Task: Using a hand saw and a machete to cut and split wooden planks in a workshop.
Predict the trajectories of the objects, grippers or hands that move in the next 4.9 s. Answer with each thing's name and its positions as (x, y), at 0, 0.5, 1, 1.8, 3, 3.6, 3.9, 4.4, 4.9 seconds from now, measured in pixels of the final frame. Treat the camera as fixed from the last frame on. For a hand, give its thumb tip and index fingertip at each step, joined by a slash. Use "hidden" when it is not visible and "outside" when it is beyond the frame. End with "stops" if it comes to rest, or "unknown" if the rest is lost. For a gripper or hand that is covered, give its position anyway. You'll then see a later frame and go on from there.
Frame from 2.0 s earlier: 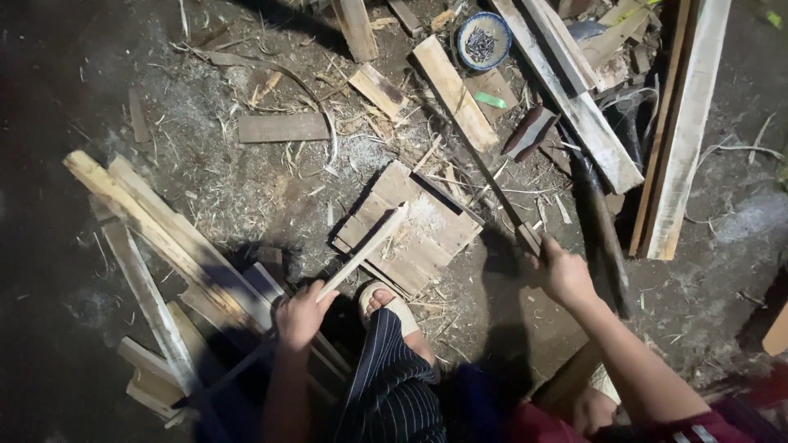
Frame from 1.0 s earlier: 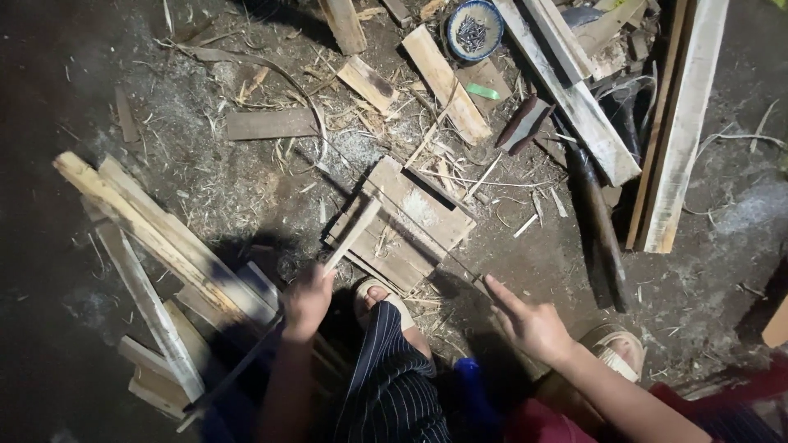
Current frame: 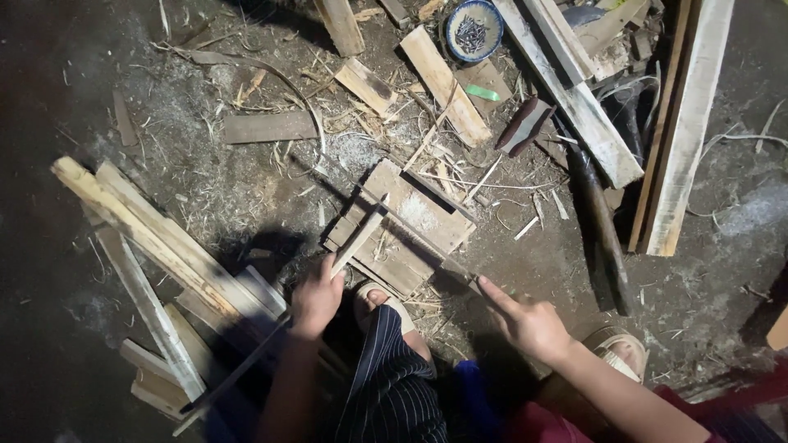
hand saw: (416, 231) (417, 237) (415, 226) (409, 222) (423, 237) (422, 238) (422, 233) (413, 226) (442, 223)
left hand: (345, 274)/(335, 255) (367, 246)/(353, 240) (365, 248)/(353, 243) (361, 248)/(354, 242) (364, 251)/(355, 244) (367, 247)/(356, 236) (361, 249)/(355, 236) (361, 245)/(357, 235) (358, 243)/(355, 238)
right hand: (495, 311)/(480, 283) (494, 318)/(490, 285) (490, 311)/(487, 276) (492, 292)/(476, 263) (501, 309)/(490, 275) (503, 312)/(494, 280) (503, 309)/(495, 278) (496, 302)/(479, 274) (523, 308)/(509, 279)

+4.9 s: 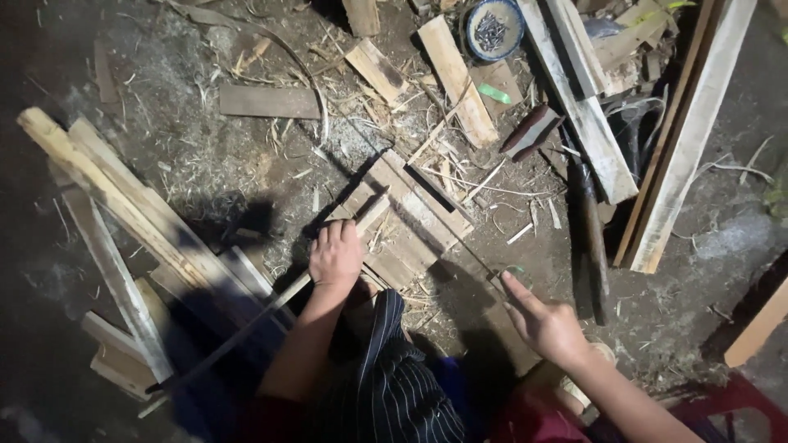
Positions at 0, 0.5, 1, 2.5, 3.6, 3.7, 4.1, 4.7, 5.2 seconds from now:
long thin wooden slat: (283, 297) (293, 289) (296, 287) (277, 292) (275, 291) (276, 292) (274, 291) (271, 286) (269, 288)
hand saw: (441, 219) (429, 139) (433, 146) stops
hooked machete with long handle: (590, 215) (590, 215) (588, 214) (437, 245) (438, 241) (442, 232) (440, 234) (452, 242) (456, 243)
right hand: (512, 310)/(503, 281) (486, 239)/(481, 215) (577, 232)/(608, 218) (459, 285)/(471, 272) (456, 284)/(463, 269) (459, 274)/(465, 260) (462, 273)/(473, 259) (470, 288)/(480, 265) (465, 285)/(475, 273)

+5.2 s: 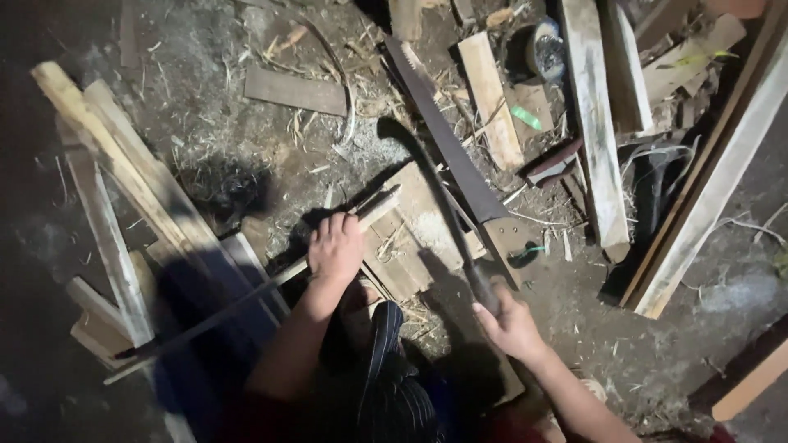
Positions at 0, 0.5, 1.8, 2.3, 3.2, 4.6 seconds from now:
hooked machete with long handle: (469, 263) (455, 275) (469, 263) (462, 268) stops
right hand: (471, 307)/(482, 296) (469, 318)/(469, 309) (476, 304)/(487, 296) (471, 313)/(483, 299) (460, 313)/(477, 311) (466, 312)/(482, 300)

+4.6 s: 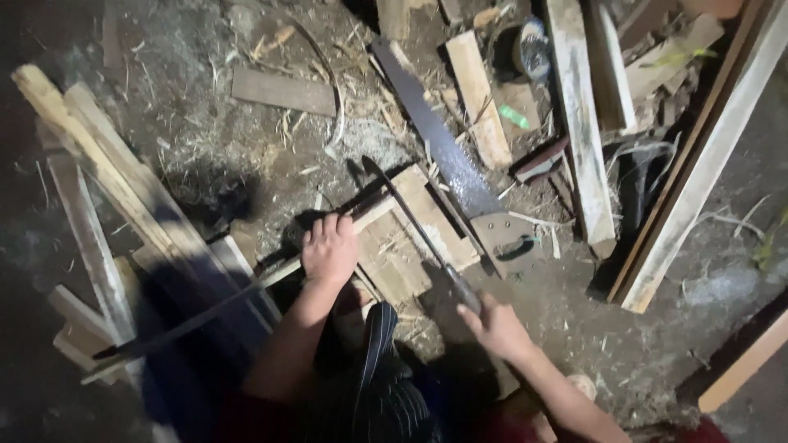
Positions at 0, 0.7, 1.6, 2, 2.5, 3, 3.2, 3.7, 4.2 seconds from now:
right hand: (457, 310)/(473, 297) (464, 306)/(469, 300) (457, 312)/(468, 309) (458, 309)/(470, 296) (460, 313)/(474, 315) (457, 312)/(472, 304) (468, 312)/(480, 297) (467, 318)/(478, 308) (468, 322)/(479, 336)

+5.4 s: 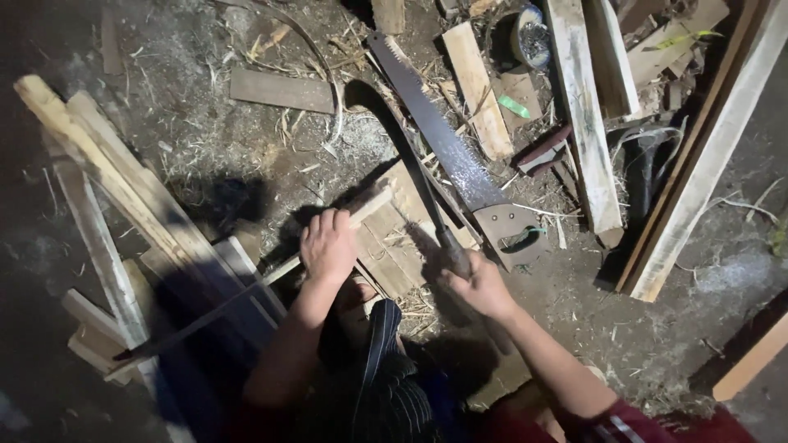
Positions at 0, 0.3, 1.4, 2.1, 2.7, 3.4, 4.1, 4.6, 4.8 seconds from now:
hooked machete with long handle: (445, 236) (454, 254) (453, 255) (452, 252) (476, 249) (453, 257) (459, 257) (459, 264) (490, 252)
right hand: (446, 279)/(457, 267) (464, 298)/(476, 284) (461, 295)/(475, 282) (467, 292)/(482, 280) (481, 295)/(488, 279) (470, 297)/(481, 276) (477, 296)/(486, 280) (470, 305)/(475, 294) (482, 300)/(495, 287)

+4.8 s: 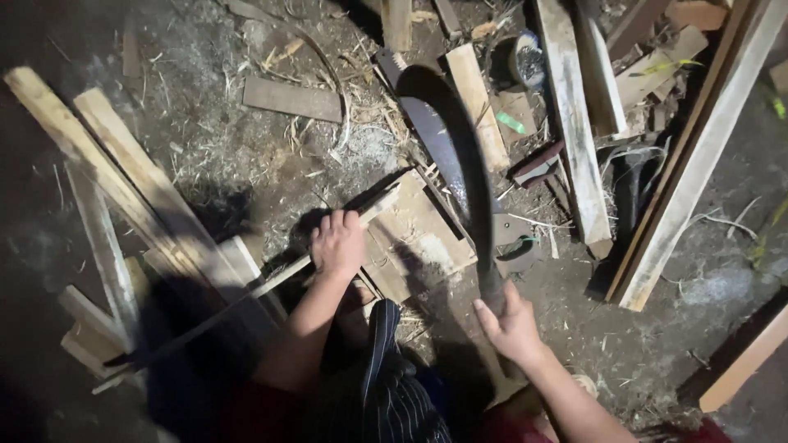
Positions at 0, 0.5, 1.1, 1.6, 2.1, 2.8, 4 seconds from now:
hooked machete with long handle: (485, 258) (480, 261) (474, 266) (458, 277) (460, 281) (504, 268) (456, 272)
left hand: (361, 224)/(353, 226) (358, 225)/(353, 225) (359, 228)/(355, 229) (362, 225)/(355, 228) (351, 230)/(351, 223) (347, 238)/(352, 230) (358, 227)/(354, 222)
right hand: (477, 305)/(490, 293) (475, 305)/(487, 294) (469, 311)/(485, 300) (468, 317)/(479, 309) (471, 325)/(479, 331) (494, 308)/(504, 318) (465, 311)/(472, 302)

